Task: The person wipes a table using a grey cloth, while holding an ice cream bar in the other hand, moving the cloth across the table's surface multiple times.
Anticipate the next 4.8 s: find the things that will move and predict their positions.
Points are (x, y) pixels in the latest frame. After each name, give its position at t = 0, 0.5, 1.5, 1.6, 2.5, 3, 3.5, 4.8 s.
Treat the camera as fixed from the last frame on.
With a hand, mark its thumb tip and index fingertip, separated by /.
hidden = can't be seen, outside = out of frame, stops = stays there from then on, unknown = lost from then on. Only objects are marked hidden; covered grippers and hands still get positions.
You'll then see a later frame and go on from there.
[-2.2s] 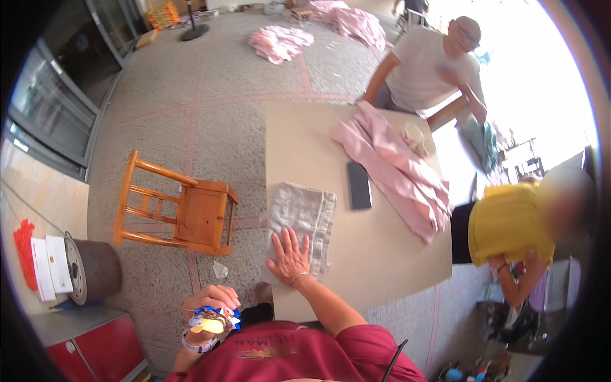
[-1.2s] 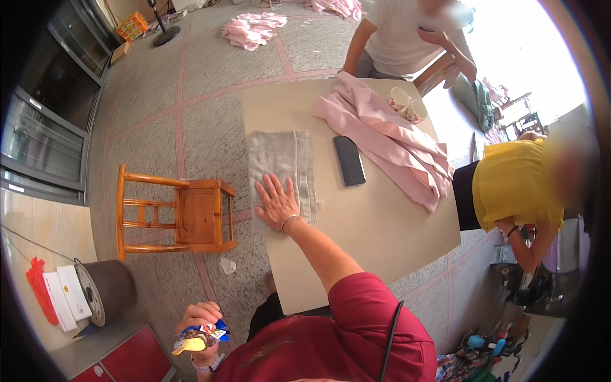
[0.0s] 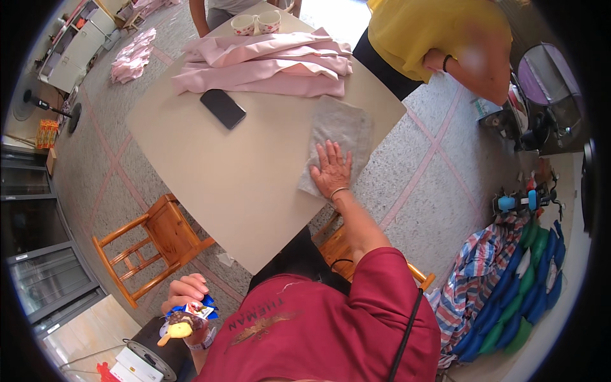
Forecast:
folded grey cloth: (337, 146) (358, 125) (322, 164) (311, 174) (228, 187) (244, 200) (232, 198) (235, 182)
ice cream bar in blue wrapper: (187, 323) (197, 284) (188, 346) (187, 351) (156, 335) (184, 381) outside (274, 334)
left hand: (199, 318)/(199, 303) (208, 270)/(211, 263) (189, 335)/(196, 325) (189, 342)/(195, 331) (161, 330)/(152, 322) (169, 365)/(166, 359) (146, 361)/(135, 366) (256, 318)/(255, 317)
right hand: (312, 168)/(319, 145) (333, 138)/(343, 120) (295, 184)/(307, 163) (284, 196)/(294, 174) (226, 219)/(216, 196) (244, 231)/(235, 209) (231, 235)/(222, 212) (239, 212)/(227, 193)

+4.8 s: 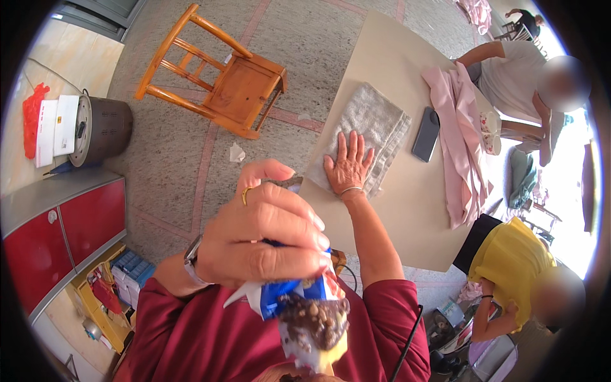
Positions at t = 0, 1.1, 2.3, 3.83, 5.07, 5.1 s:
folded grey cloth: (361, 139) (367, 133) (361, 118) (337, 180) (367, 104) (367, 103)
ice cream bar in blue wrapper: (305, 320) (138, 230) (219, 115) (179, 193) (207, 131) (204, 133)
left hand: (306, 270)/(315, 270) (166, 213)/(166, 201) (250, 124)/(250, 109) (192, 191)/(213, 179) (229, 130)/(231, 132) (227, 133)/(228, 134)
right hand: (328, 158)/(343, 135) (325, 150)/(340, 126) (333, 109)/(352, 88) (307, 174)/(330, 153) (342, 88)/(360, 74) (343, 86)/(361, 72)

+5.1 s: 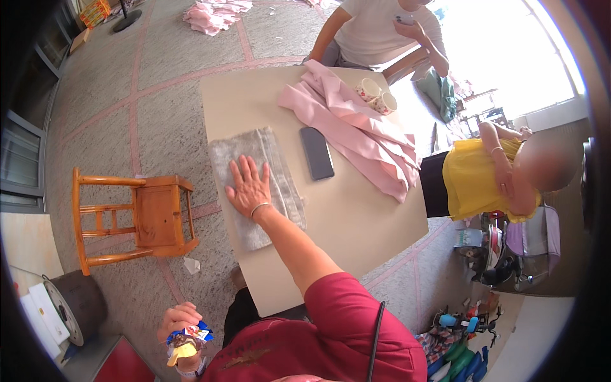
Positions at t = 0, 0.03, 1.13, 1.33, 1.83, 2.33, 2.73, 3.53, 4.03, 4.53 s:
folded grey cloth: (256, 186) (256, 186) (317, 253) (304, 268) (340, 258) (384, 241) (384, 242) (267, 244) (272, 272) (260, 242)
ice cream bar in blue wrapper: (187, 344) (187, 345) outside outside outside (310, 353) (295, 347) (108, 335) (122, 321) (149, 288)
left hand: (198, 342)/(194, 329) (198, 343)/(193, 330) outside/(210, 380) outside/(215, 379) outside/(256, 373) (319, 340)/(311, 334) (307, 334)/(299, 329) (125, 344)/(124, 325) (133, 323)/(143, 313) (167, 288)/(173, 282)
right hand: (229, 188)/(235, 163) (228, 186)/(235, 160) (294, 247)/(307, 228) (280, 263)/(296, 245) (322, 254)/(338, 237) (372, 230)/(389, 221) (373, 232)/(389, 224) (239, 232)/(262, 218) (247, 273)/(262, 256) (231, 245)/(244, 222)

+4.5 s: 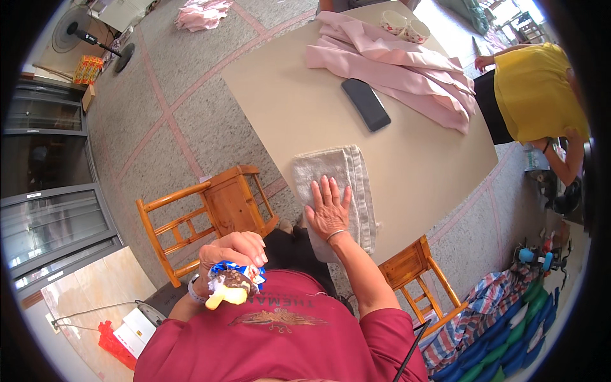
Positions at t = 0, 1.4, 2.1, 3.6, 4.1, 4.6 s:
folded grey cloth: (335, 199) (306, 73) (298, 139) (386, 219) (329, 178) (334, 196)
ice cream bar in blue wrapper: (232, 284) (160, 129) (175, 139) (224, 239) (183, 213) (202, 229)
left hand: (249, 279)/(253, 271) (174, 124)/(181, 128) (192, 145)/(198, 141) (257, 242)/(251, 236) (209, 213)/(210, 209) (232, 235)/(234, 224)
right hand: (308, 208)/(315, 183) (285, 64)/(296, 48) (269, 145)/(271, 123) (372, 200)/(395, 192) (301, 174)/(314, 151) (313, 203)/(305, 182)

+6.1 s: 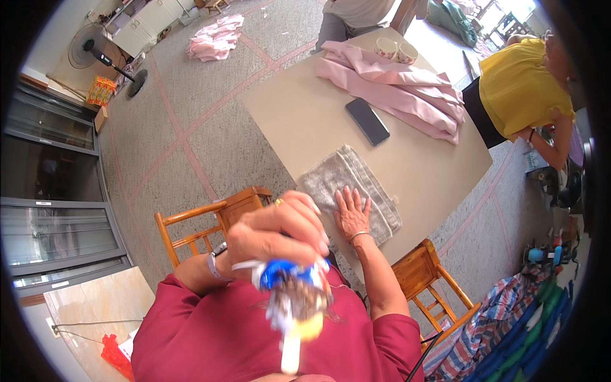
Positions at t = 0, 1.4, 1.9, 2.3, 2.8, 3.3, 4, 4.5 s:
folded grey cloth: (350, 196) (336, 162) (335, 173) (338, 177) (340, 180) (326, 159) (311, 142) (344, 193)
ice cream bar in blue wrapper: (294, 304) hidden (294, 318) (300, 341) (289, 275) (246, 208) (221, 187) (250, 238)
right hand: (337, 214)/(339, 193) (326, 183)/(325, 160) (324, 201)/(327, 180) (328, 207)/(330, 187) (329, 211)/(330, 186) (316, 177)/(316, 155) (296, 159)/(297, 138) (328, 209)/(330, 188)

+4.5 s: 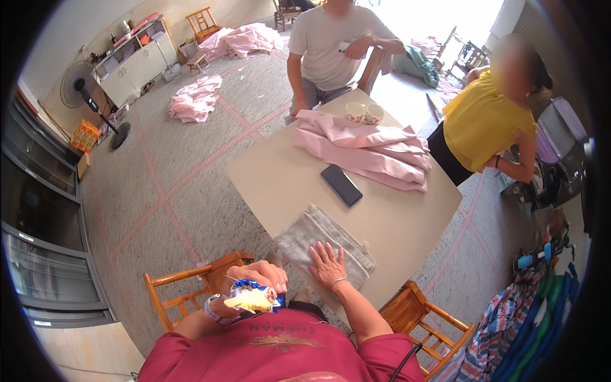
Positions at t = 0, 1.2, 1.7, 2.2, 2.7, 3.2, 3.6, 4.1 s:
folded grey cloth: (325, 252) (361, 254) (373, 244) (361, 268) (364, 265) (378, 256) (398, 235) (399, 233)
ice cream bar in blue wrapper: (253, 298) (308, 296) (297, 273) (317, 264) (306, 266) (328, 273) (376, 287) (403, 317)
left hand: (258, 305)/(273, 295) (314, 303)/(325, 296) (310, 279)/(315, 277) (318, 266)/(327, 272) (319, 271)/(319, 274) (341, 277)/(338, 277) (388, 284)/(378, 290) (410, 312)/(403, 314)
right hand: (311, 268)/(312, 249) (343, 265)/(353, 249) (354, 249)/(367, 235) (340, 272)/(355, 261) (342, 270)/(358, 257) (359, 263)/(372, 249) (385, 247)/(390, 231) (380, 238)/(385, 222)

